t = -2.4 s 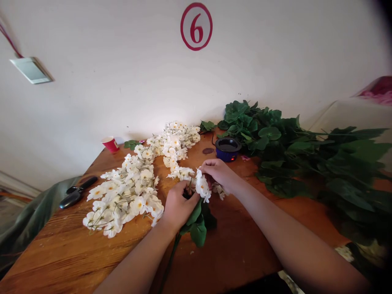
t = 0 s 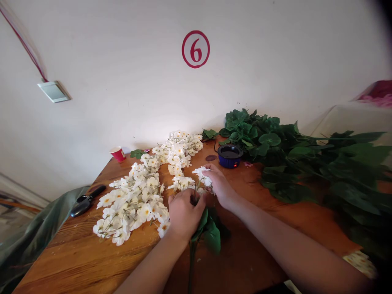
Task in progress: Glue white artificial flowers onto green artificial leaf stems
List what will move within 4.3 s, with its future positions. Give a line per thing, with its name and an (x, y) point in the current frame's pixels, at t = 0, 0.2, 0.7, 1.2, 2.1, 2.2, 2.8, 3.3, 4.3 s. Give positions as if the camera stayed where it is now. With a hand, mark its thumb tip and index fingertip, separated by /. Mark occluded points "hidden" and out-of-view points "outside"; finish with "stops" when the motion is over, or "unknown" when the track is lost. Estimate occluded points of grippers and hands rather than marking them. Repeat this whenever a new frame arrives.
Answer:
green leaf stem with white blossoms: (204, 222) (204, 223) (206, 226) (209, 234) (208, 230) (208, 229) (197, 235) (198, 239) (199, 234)
left hand: (203, 194)/(198, 202) (201, 194)/(197, 201) (203, 197)/(202, 201) (210, 204)/(210, 206) (204, 196)/(205, 189) (203, 195)/(204, 188) (193, 201)/(198, 200) (205, 198)/(199, 200) (192, 193)/(198, 195)
right hand: (202, 171)/(204, 171) (203, 172)/(204, 172) (204, 170)/(205, 171) (202, 176)/(203, 176) (206, 168)/(208, 167) (207, 166)/(210, 165) (205, 172)/(207, 168) (202, 175)/(201, 175) (192, 192)/(192, 172)

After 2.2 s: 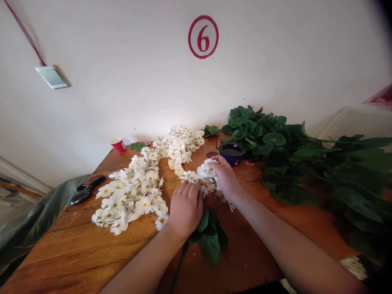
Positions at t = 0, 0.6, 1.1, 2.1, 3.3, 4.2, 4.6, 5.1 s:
green leaf stem with white blossoms: (205, 225) (193, 231) (194, 235) (195, 230) (195, 230) (196, 236) (195, 232) (195, 229)
small white flower sprig: (207, 172) (205, 172) (202, 175) (199, 177) (202, 176) (204, 184) (200, 177) (196, 178)
left hand: (202, 192)/(203, 185) (191, 198)/(196, 197) (203, 195)/(198, 196) (191, 189)/(196, 192) (195, 188)/(196, 196) (207, 198)/(199, 195) (202, 191)/(196, 197) (195, 188)/(194, 195)
right hand: (208, 163)/(210, 162) (205, 169)/(207, 165) (202, 172)/(201, 172) (190, 188)/(192, 169) (196, 170)/(205, 173) (196, 172)/(202, 174) (196, 171)/(196, 176) (191, 183)/(193, 178)

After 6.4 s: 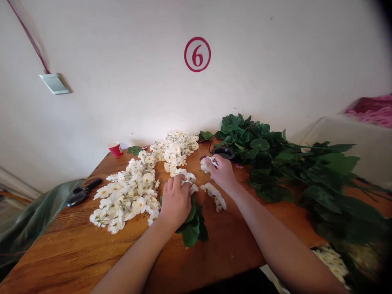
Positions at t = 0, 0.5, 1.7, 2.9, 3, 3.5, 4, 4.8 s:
green leaf stem with white blossoms: (190, 217) (195, 224) (196, 225) (191, 219) (191, 220) (193, 223) stops
small white flower sprig: (206, 164) (214, 154) (220, 148) (192, 178) (192, 177) (194, 181) (199, 179) (200, 180)
left hand: (188, 189)/(189, 189) (196, 196)/(195, 198) (197, 197)/(195, 200) (186, 189)/(189, 195) (188, 188)/(189, 195) (192, 190)/(192, 197) (195, 190)/(193, 198) (196, 191)/(193, 199)
right hand: (206, 160)/(211, 168) (216, 152)/(217, 154) (223, 146)/(219, 147) (188, 189)/(190, 166) (190, 187)/(190, 166) (195, 191)/(188, 174) (195, 183)/(196, 176) (199, 171)/(202, 178)

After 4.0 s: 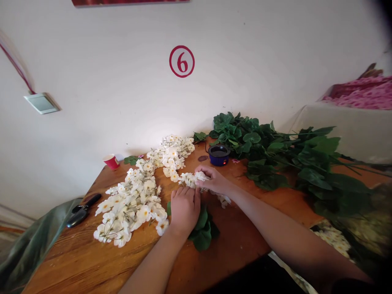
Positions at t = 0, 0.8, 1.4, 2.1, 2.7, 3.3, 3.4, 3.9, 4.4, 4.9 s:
small white flower sprig: (200, 178) (201, 179) (215, 140) (212, 145) (212, 147) (212, 149) (213, 150) (213, 137) (215, 169) (213, 181)
left hand: (197, 190)/(196, 198) (199, 190)/(196, 199) (201, 192)/(198, 201) (200, 192)/(198, 201) (199, 193)/(198, 202) (198, 194)/(198, 202) (199, 194)/(198, 202) (199, 195)/(199, 202) (201, 198)/(202, 201) (204, 198)/(203, 203)
right hand: (196, 183)/(196, 176) (199, 170)/(203, 177) (212, 133)/(221, 136) (211, 140)/(213, 143) (211, 142)/(213, 145) (211, 143)/(213, 146) (212, 143)/(213, 146) (214, 130)/(217, 133) (215, 160)/(224, 165) (210, 171)/(219, 175)

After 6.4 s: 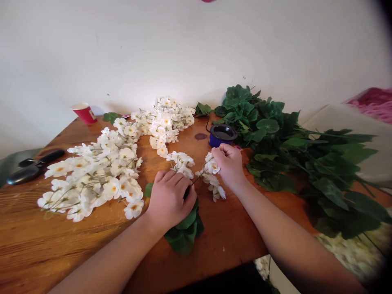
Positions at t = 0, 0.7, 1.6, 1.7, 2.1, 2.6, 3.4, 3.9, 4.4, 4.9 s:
green leaf stem with white blossoms: (186, 220) (184, 220) (186, 224) (186, 225) (189, 225) (191, 222) (188, 222) (189, 223) (184, 209) (177, 191)
small white flower sprig: (211, 164) (210, 165) (210, 167) (212, 166) (211, 167) (211, 157) (207, 164) (204, 163) (205, 153) (210, 149)
left hand: (192, 185)/(190, 190) (192, 186)/(190, 190) (192, 186)/(189, 191) (192, 186)/(189, 190) (192, 186)/(190, 190) (189, 183)/(188, 188) (185, 181)/(185, 185) (186, 180)/(186, 185) (167, 162)/(169, 162) (125, 153)/(136, 150)
right hand: (213, 151)/(224, 160) (214, 151)/(225, 160) (213, 152)/(225, 161) (215, 151)/(226, 160) (213, 153)/(224, 164) (204, 159)/(203, 154) (197, 172)/(199, 156) (194, 170)/(197, 154) (199, 160)/(203, 150) (205, 153)/(211, 149)

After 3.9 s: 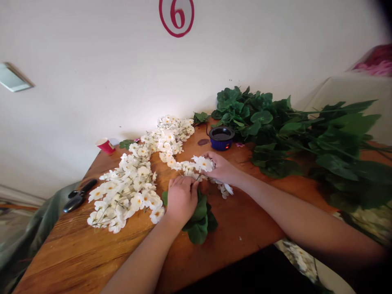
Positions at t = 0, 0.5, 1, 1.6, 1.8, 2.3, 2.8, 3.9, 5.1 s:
green leaf stem with white blossoms: (198, 212) (192, 201) (186, 189) (187, 186) (187, 185) (182, 192) stops
small white flower sprig: (203, 164) (202, 157) (206, 152) (210, 150) (211, 150) (206, 153) stops
left hand: (195, 183)/(196, 187) (175, 171)/(177, 170) (143, 169)/(150, 166) (155, 179)/(152, 172) (151, 180)/(150, 172) (144, 179)/(149, 173) (153, 179)/(159, 175) (173, 176)/(171, 173) (166, 176)/(167, 180)
right hand: (200, 173)/(200, 159) (202, 163)/(205, 154) (207, 157)/(211, 151) (212, 153)/(218, 151) (214, 153)/(220, 152) (196, 167)/(197, 152) (181, 176)/(178, 177) (208, 154)/(206, 156) (184, 245)/(200, 242)

